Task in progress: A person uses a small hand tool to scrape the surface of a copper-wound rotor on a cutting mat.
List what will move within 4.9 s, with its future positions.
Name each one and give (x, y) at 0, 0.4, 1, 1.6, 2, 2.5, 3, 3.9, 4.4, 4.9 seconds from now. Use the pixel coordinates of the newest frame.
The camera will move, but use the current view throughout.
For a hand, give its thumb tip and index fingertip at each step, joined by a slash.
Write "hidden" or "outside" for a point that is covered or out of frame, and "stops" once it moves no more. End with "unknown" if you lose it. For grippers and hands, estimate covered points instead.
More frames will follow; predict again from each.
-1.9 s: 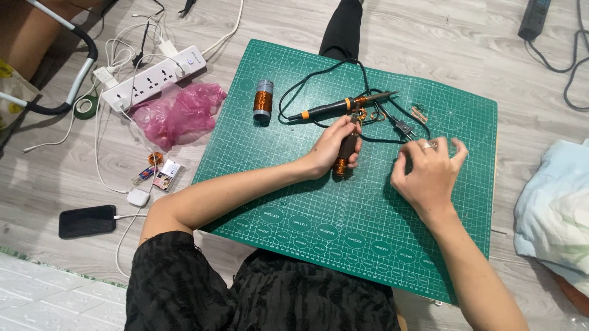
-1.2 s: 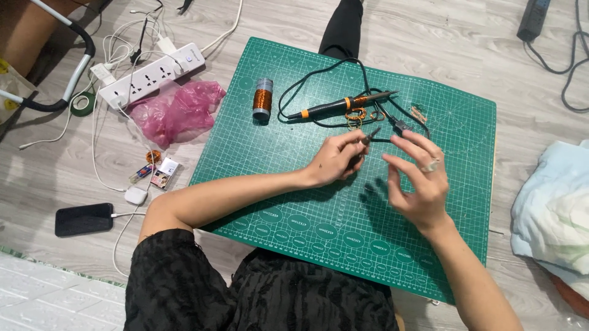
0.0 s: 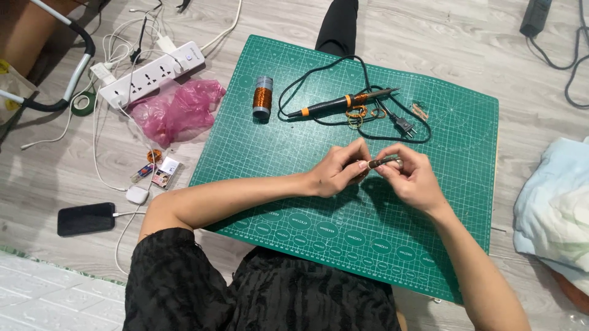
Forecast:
brown-handled pointed tool with copper winding: (365, 165) (366, 182) (368, 185) (359, 155) (362, 155) (365, 177) (365, 177) (362, 153) (354, 147) (365, 183)
thin copper wire: (373, 165) (376, 177) (380, 180) hidden hidden hidden hidden hidden hidden hidden
left hand: (365, 161)/(368, 166) (372, 181)/(372, 174) (377, 191)/(380, 182) (364, 144)/(364, 145) (363, 148)/(364, 150) (374, 182)/(378, 159) (375, 180)/(384, 167) (369, 147)/(366, 147) (356, 131)/(354, 133) (376, 186)/(378, 176)
right hand: (378, 168)/(374, 159) (380, 164)/(382, 158) (396, 156)/(394, 159) (381, 162)/(374, 164) (387, 162)/(374, 161) (390, 151)/(391, 148) (392, 151)/(396, 154) (399, 151)/(404, 160) (385, 173)/(371, 171) (386, 158)/(380, 147)

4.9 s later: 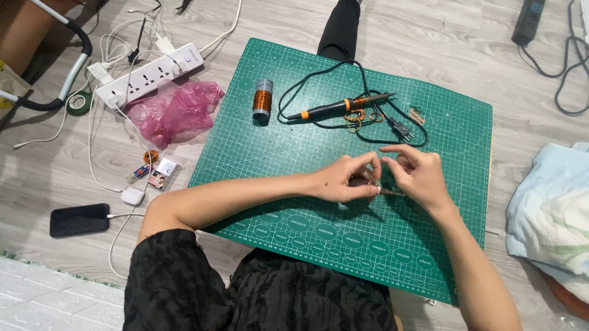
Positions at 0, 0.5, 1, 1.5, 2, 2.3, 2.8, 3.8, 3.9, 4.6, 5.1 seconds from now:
brown-handled pointed tool with copper winding: (365, 186) (366, 184) (359, 156) (363, 158) (364, 172) (367, 183) (358, 153) (370, 179) (370, 179) (357, 149) (368, 174)
left hand: (376, 189)/(378, 179) (376, 190)/(388, 164) (367, 149)/(367, 148) (367, 153)/(366, 149) (376, 176)/(375, 171) (375, 188)/(376, 157) (363, 146)/(364, 146) (378, 182)/(382, 170) (378, 178)/(379, 171) (357, 141)/(359, 141) (375, 173)/(375, 169)
right hand: (386, 161)/(380, 151) (394, 150)/(405, 153) (396, 151)/(396, 151) (385, 167)/(376, 165) (377, 159)/(376, 154) (385, 156)/(388, 155) (391, 158)/(389, 159) (396, 154)/(396, 155) (396, 153)/(397, 155) (381, 169)/(372, 168) (383, 167)/(378, 165)

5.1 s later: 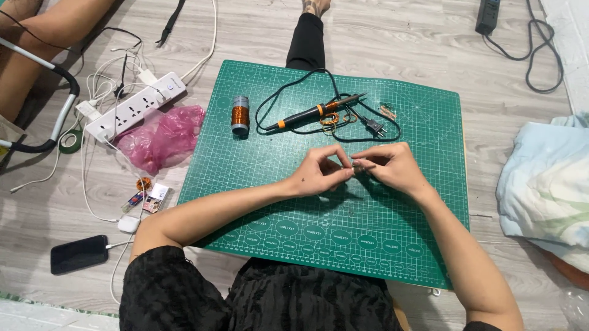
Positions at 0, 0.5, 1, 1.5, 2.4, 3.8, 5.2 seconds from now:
brown-handled pointed tool with copper winding: (344, 171) (346, 179) (344, 176) (333, 154) (345, 180) (333, 154) (341, 183)
left hand: (351, 169)/(351, 165) (353, 180)/(356, 161) (355, 178)/(355, 173) (333, 145)/(336, 144) (352, 181)/(354, 155) (336, 147)/(338, 145) (347, 191)/(349, 181)
right hand: (358, 163)/(353, 161) (358, 158)/(374, 159) (363, 155)/(375, 158) (353, 165)/(349, 167) (362, 154)/(368, 156) (363, 168)/(352, 162) (365, 159)/(374, 158)

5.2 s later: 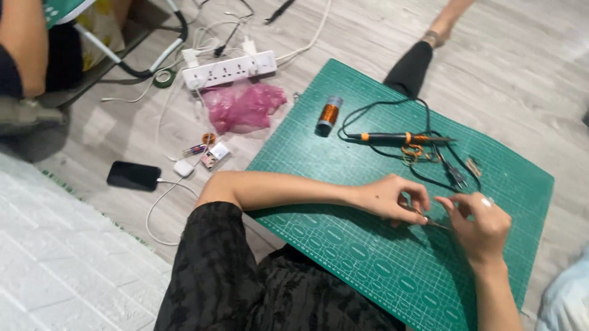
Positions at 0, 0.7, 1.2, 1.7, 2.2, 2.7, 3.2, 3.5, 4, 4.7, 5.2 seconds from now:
brown-handled pointed tool with copper winding: (414, 213) (409, 209) (411, 185) (420, 207) (418, 211) (421, 213) (417, 208) (418, 205) (420, 203) (414, 189) (414, 183)
thin copper wire: hidden hidden hidden (424, 209) (427, 213) (428, 215) (428, 211) (428, 208) (432, 205) (431, 187) (427, 181)
left hand: (420, 223)/(423, 214) (415, 219)/(421, 212) (415, 185)/(415, 183) (418, 216)/(426, 207) (424, 214)/(427, 210) (426, 218)/(430, 213) (426, 215)/(433, 202) (427, 214)/(440, 181) (427, 208)/(430, 199) (425, 190)/(425, 186) (422, 180)/(421, 176)
right hand: (442, 199)/(454, 202) (441, 201)/(450, 202) (437, 215)/(426, 201) (447, 224)/(432, 201) (433, 203)/(450, 212) (437, 193)/(449, 204) (438, 190)/(441, 193) (449, 188)/(449, 188) (452, 183)/(451, 184) (455, 191)/(448, 190) (436, 201)/(429, 196)

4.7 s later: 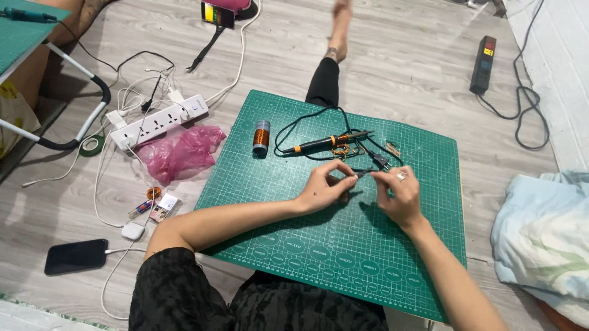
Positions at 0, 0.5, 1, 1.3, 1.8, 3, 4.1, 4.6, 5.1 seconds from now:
brown-handled pointed tool with copper winding: (346, 181) (343, 176) (355, 200) (357, 202) (358, 201) (349, 180) (359, 207) (362, 204) (359, 198)
thin copper wire: (357, 176) (353, 172) (364, 199) (366, 203) (368, 202) (358, 175) (369, 210) (371, 206) (370, 197)
left hand: (354, 180)/(354, 176) (349, 172)/(348, 168) (359, 197)/(363, 196) (359, 205)/(364, 186) (361, 204)/(369, 188) (352, 176)/(356, 169) (365, 213)/(369, 191) (366, 215)/(368, 176) (365, 202)/(365, 196)
right hand: (376, 174)/(370, 174) (365, 186)/(358, 183) (365, 188)/(371, 189) (368, 177)/(375, 180) (374, 175)/(382, 183) (381, 184)/(380, 187) (367, 191)/(367, 185) (375, 180)/(379, 180) (373, 183)/(378, 186)

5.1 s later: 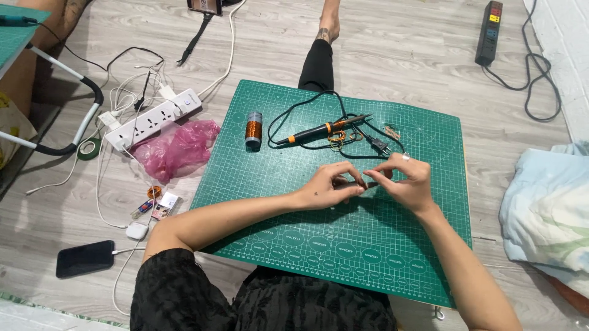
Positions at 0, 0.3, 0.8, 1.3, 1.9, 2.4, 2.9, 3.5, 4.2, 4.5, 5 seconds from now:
brown-handled pointed tool with copper winding: (354, 187) (346, 171) (348, 173) (358, 191) (358, 192) (360, 193) (356, 189) (343, 164) (345, 167) (346, 170) (354, 183)
thin copper wire: (365, 185) (356, 165) (357, 168) (366, 190) (366, 191) (369, 194) (369, 188) (350, 158) (353, 161) (356, 165) (363, 182)
left hand: (361, 190)/(361, 184) (351, 165)/(353, 164) (351, 166)/(353, 163) (360, 190)/(361, 176) (360, 193)/(361, 171) (361, 197)/(365, 168) (362, 190)/(366, 184) (344, 159)/(348, 157) (348, 160)/(353, 156) (349, 163)/(355, 159) (358, 179)/(365, 173)
right hand: (368, 170)/(374, 172) (370, 169)/(375, 172) (371, 179)/(363, 182) (368, 173)/(363, 166) (368, 166)/(371, 168) (370, 165)/(371, 168) (373, 168)/(377, 169) (369, 173)/(362, 171) (372, 175)/(362, 176) (372, 175)/(362, 176) (367, 171)/(362, 163)

